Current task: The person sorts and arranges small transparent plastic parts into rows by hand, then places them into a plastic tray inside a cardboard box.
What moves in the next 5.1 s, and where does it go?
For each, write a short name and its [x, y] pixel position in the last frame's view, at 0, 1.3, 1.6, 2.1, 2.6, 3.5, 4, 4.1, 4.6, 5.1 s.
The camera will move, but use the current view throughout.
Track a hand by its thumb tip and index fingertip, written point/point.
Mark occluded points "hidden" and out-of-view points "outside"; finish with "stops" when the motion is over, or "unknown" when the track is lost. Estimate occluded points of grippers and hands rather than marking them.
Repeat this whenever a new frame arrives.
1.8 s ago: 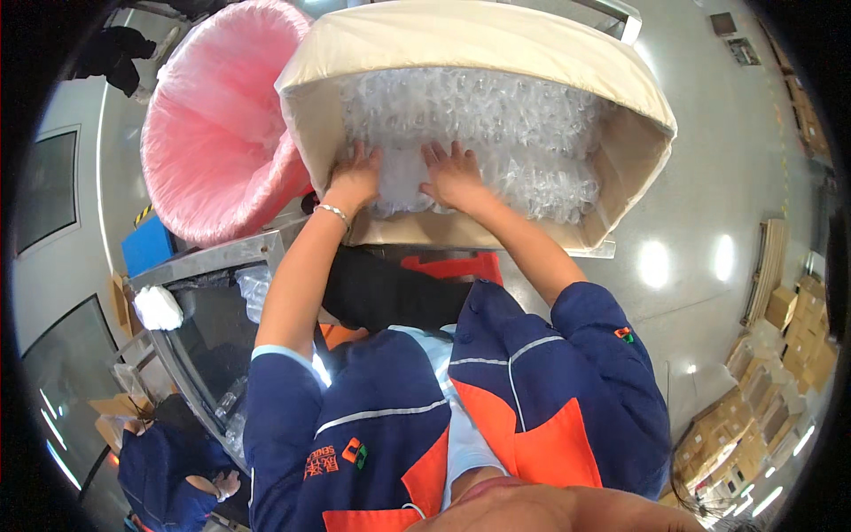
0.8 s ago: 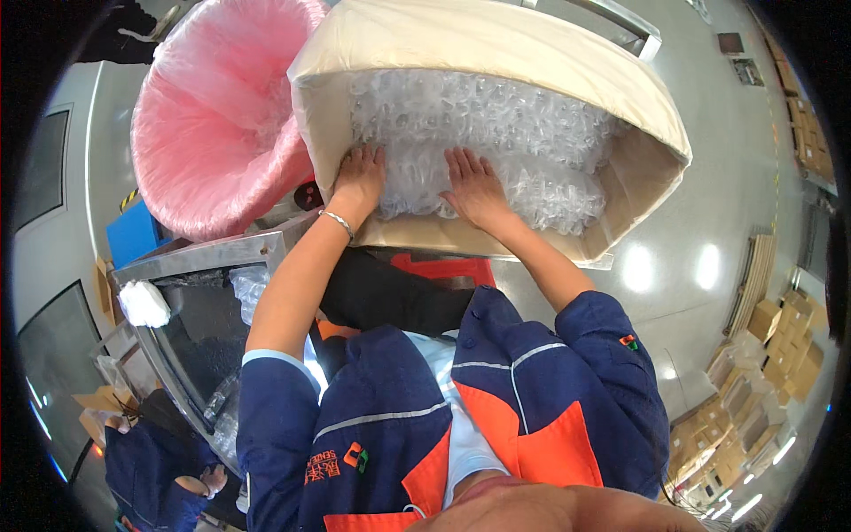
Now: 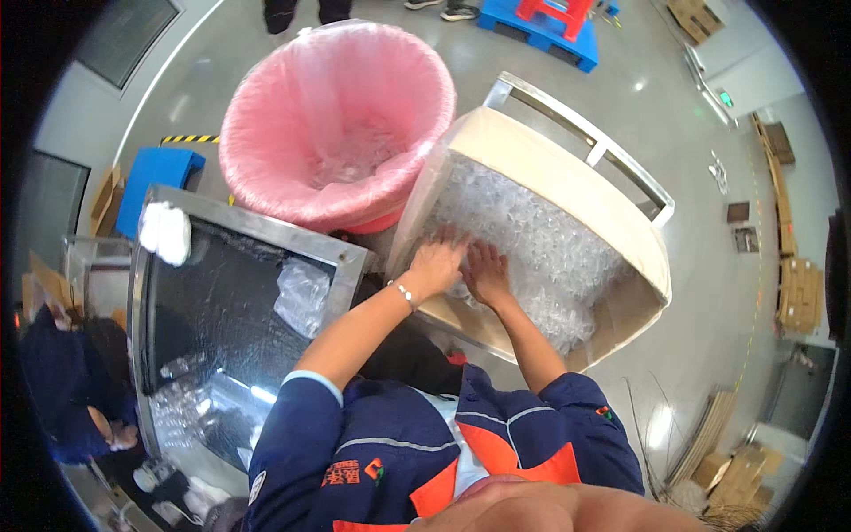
cluster of small clear bottles: [183, 410] [181, 412] [177, 400] [193, 396] [220, 384] [214, 390] stops
small clear plastic bottle: hidden hidden hidden hidden hidden [236, 382] [254, 426] [256, 464] [280, 453] [265, 346]
left hand: [456, 266]/[466, 234] [171, 458]/[165, 433] [155, 439]/[151, 406] [165, 428]/[164, 388] [177, 404]/[186, 361] [275, 453]/[275, 455] [277, 453]/[278, 451] [275, 452]/[276, 449] [300, 451]/[299, 455] [282, 449]/[272, 452]
right hand: [461, 269]/[468, 243] [147, 354]/[155, 365] [138, 375]/[148, 381] [159, 369]/[169, 377] [190, 342]/[193, 344] [263, 373]/[250, 359] [267, 398]/[258, 386] [271, 440]/[259, 420] [277, 437]/[276, 431] [291, 327]/[278, 314]

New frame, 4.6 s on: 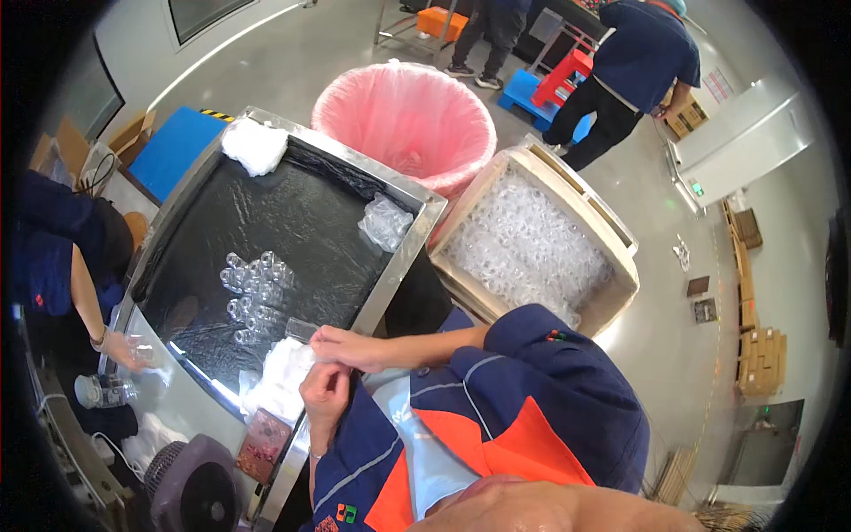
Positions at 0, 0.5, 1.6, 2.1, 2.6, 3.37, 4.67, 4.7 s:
small clear plastic bottle: [323, 354] [362, 238] [354, 253] [354, 253] [354, 253] [354, 253] hidden hidden
small clear plastic bottle: [302, 330] [302, 330] [296, 365] [284, 382] [303, 297] stops
small clear plastic bottle: hidden hidden hidden [278, 277] [278, 277] [307, 360] [357, 254] [357, 254]
left hand: [337, 365]/[337, 367] [303, 373]/[289, 375] [308, 375]/[307, 375] [360, 370]/[356, 368] [301, 375]/[291, 374] [296, 370]/[299, 369] [300, 375]/[296, 378] [300, 375]/[296, 378]
right hand: [312, 348]/[308, 348] [369, 247]/[365, 232] [308, 365]/[300, 353] [311, 355]/[293, 343] [308, 277]/[295, 257] [311, 350]/[298, 355] [286, 267]/[271, 244] [284, 264]/[271, 240]

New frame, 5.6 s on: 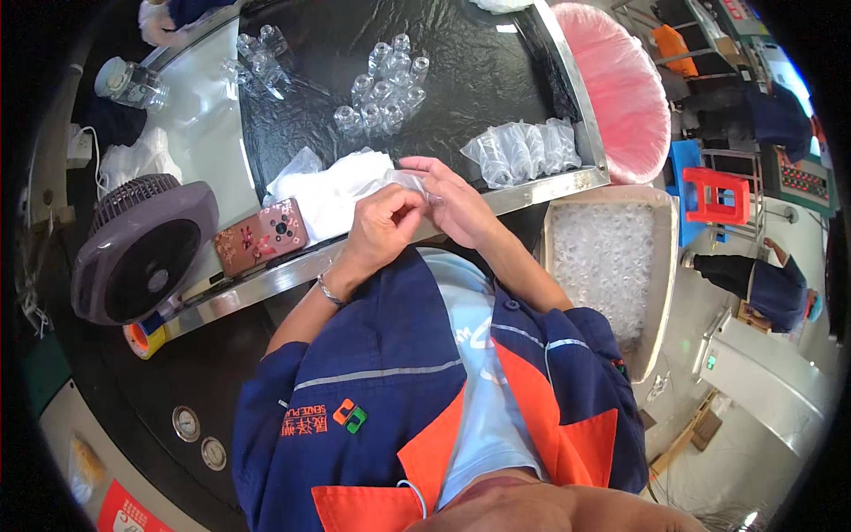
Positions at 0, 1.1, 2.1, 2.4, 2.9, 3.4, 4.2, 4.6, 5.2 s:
small clear plastic bottle: [412, 186] [491, 163] [491, 163] [491, 163] hidden hidden hidden hidden hidden
small clear plastic bottle: [412, 102] [416, 100] [412, 190] [402, 186] [456, 151] [481, 161] [481, 161] hidden hidden
small clear plastic bottle: hidden hidden [395, 119] [395, 119] [395, 119] [406, 122] [392, 182] [453, 149] [436, 167]
left hand: [416, 209]/[419, 206] [362, 200]/[351, 197] [414, 212]/[415, 210] [400, 203]/[400, 201] [372, 201]/[366, 191] [352, 195]/[349, 195] [415, 216]/[414, 214] [365, 198]/[356, 188] [359, 195]/[362, 190]
right hand: [417, 182]/[400, 167] [411, 119]/[420, 92] [417, 197]/[400, 177] [418, 184]/[400, 168] [428, 175]/[435, 160] [405, 137]/[413, 107] [396, 180]/[383, 176] [435, 162]/[438, 140] [433, 139]/[450, 114]

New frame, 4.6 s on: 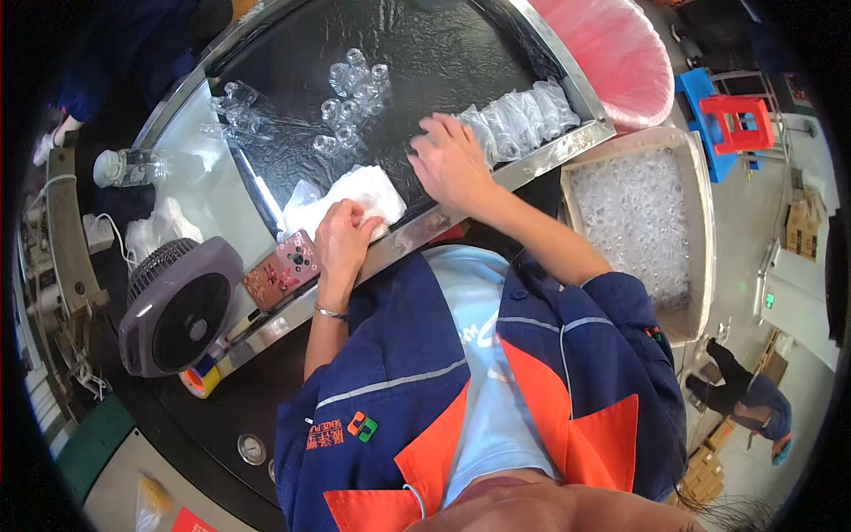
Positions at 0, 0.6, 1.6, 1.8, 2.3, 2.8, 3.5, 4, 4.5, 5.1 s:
small clear plastic bottle: [439, 144] [430, 165] [430, 165] hidden hidden hidden hidden hidden hidden hidden
small clear plastic bottle: hidden [406, 127] [394, 172] [449, 144] hidden hidden [452, 157] [452, 157] hidden hidden
small clear plastic bottle: hidden hidden hidden hidden [362, 103] [403, 142] [386, 195] [387, 182] [422, 168] hidden
row of bagged clear bottles: [512, 124] [512, 124] [512, 124] [512, 124] [512, 124] [512, 124] [512, 124] [512, 124] [500, 136] [495, 137]
left hand: [368, 213]/[357, 207] [359, 213]/[361, 208] [362, 215]/[357, 208] [365, 217]/[355, 212] [359, 218]/[353, 218] [362, 211]/[364, 210] [397, 216]/[398, 215] [383, 175]/[381, 160] [422, 164]/[412, 140] [419, 165]/[408, 139]
right hand: [422, 161]/[419, 140] [412, 141]/[421, 112] [379, 227]/[390, 182] [410, 202]/[433, 164] [374, 129]/[362, 102] [406, 151]/[412, 124] [393, 192]/[394, 180] [403, 200]/[402, 182] [486, 128]/[487, 98] [486, 135]/[491, 129]

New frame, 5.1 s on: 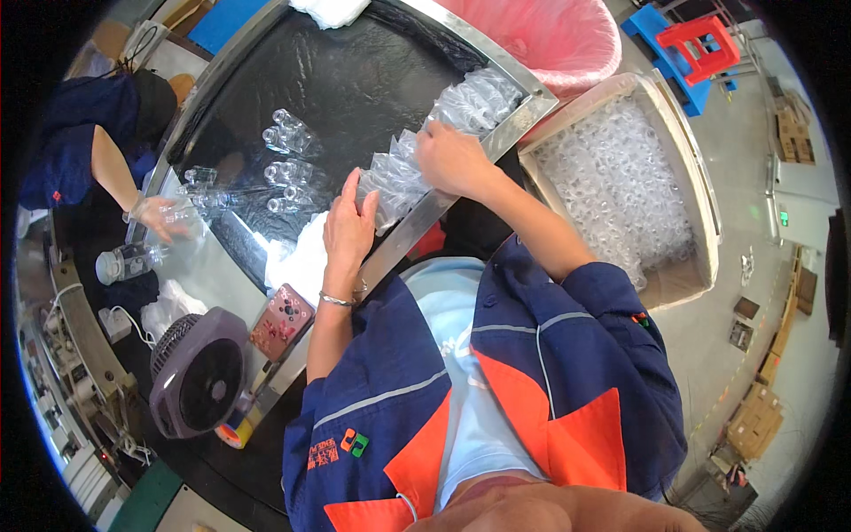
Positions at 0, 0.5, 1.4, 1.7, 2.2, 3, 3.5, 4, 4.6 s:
row of bagged clear bottles: [428, 149] [430, 147] [435, 141] [440, 137] [432, 139] [406, 158] [419, 150] [414, 155] [438, 137]
left hand: [371, 196]/[355, 174] [390, 171]/[372, 160] [392, 164]/[374, 163] [390, 154]/[377, 153] [377, 175]/[364, 161] [374, 222]/[342, 197] [379, 213]/[353, 189] [382, 201]/[357, 169] [403, 176]/[371, 142]
right hand: [426, 147]/[431, 139] [438, 131]/[445, 119] [446, 130]/[452, 125] [507, 78]/[507, 73] [489, 96]/[493, 93] [449, 96]/[451, 86] [390, 175]/[372, 159] [396, 120]/[404, 107] [440, 108]/[448, 83]

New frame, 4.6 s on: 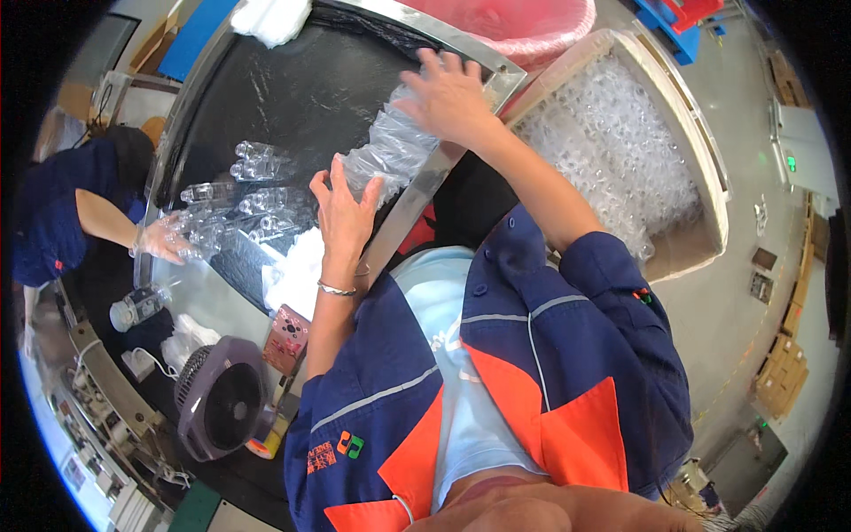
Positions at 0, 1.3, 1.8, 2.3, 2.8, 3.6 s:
row of bagged clear bottles: [398, 141] [364, 140] [403, 101] [588, 145] [578, 150] [568, 146]
left hand: [376, 182]/[338, 154] [320, 180]/[320, 188] [330, 141]/[320, 144] [563, 118]/[556, 98] [561, 118]/[564, 106] [570, 137]/[575, 119]
right hand: [401, 105]/[406, 76] [385, 90]/[423, 63] [455, 65]/[506, 45] [619, 169]/[639, 185] [602, 161]/[621, 160] [568, 143]/[588, 133]

